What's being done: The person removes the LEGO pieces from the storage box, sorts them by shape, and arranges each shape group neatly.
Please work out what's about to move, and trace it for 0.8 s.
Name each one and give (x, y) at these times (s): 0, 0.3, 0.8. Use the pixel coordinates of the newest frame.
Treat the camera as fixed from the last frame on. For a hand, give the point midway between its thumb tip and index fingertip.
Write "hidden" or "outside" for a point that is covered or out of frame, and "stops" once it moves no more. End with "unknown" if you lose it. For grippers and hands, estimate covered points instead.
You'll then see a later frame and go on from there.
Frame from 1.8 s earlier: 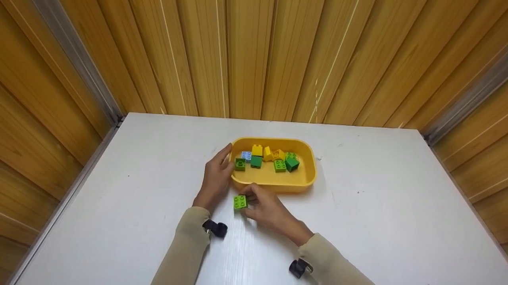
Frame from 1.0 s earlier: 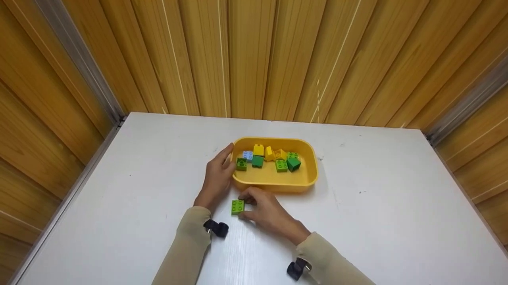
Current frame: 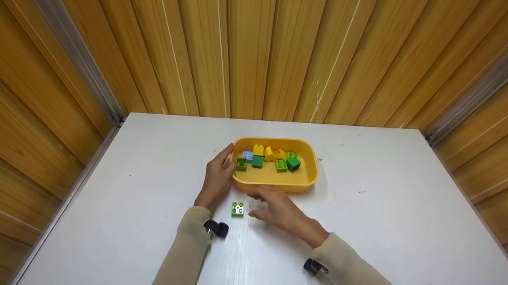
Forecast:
right hand: (253, 208) (264, 193) (280, 172)

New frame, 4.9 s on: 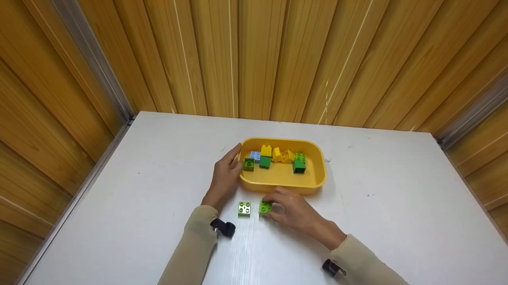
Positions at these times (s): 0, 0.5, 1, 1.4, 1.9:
right hand: (268, 211) (268, 213) (268, 213) (275, 203) (291, 178)

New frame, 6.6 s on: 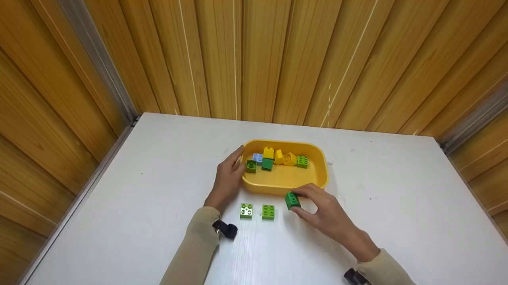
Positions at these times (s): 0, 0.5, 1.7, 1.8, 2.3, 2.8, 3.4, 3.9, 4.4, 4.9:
dark green sloped brick: (292, 200) (291, 208) (283, 214) (280, 217) (259, 224) (249, 228) (247, 231) stops
right hand: (296, 204) (294, 210) (285, 218) (282, 219) (262, 227) (251, 230) (250, 233) (248, 236) (251, 236) (258, 233)

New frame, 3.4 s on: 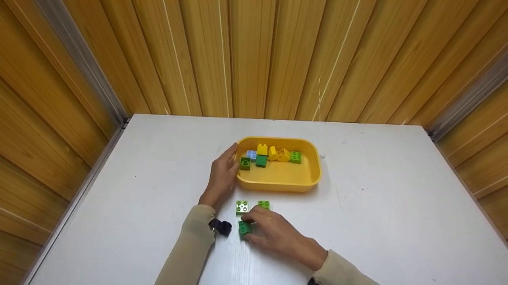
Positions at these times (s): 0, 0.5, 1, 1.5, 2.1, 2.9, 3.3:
right hand: (247, 230) (246, 234) (248, 233) (255, 230) (288, 198) (305, 164) (300, 159)

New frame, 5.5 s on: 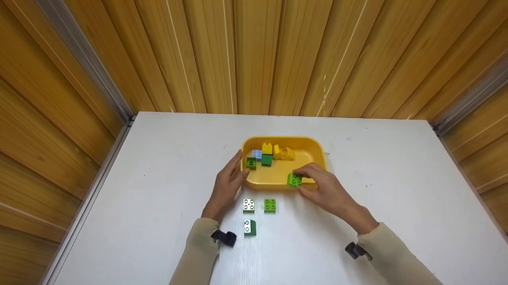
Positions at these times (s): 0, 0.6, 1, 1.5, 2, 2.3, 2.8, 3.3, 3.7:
lime green square brick: (294, 180) (292, 195) (290, 201) (290, 204) stops
right hand: (299, 184) (296, 200) (294, 204) (293, 206) (293, 208) (293, 209) (296, 203) (290, 184) (277, 174)

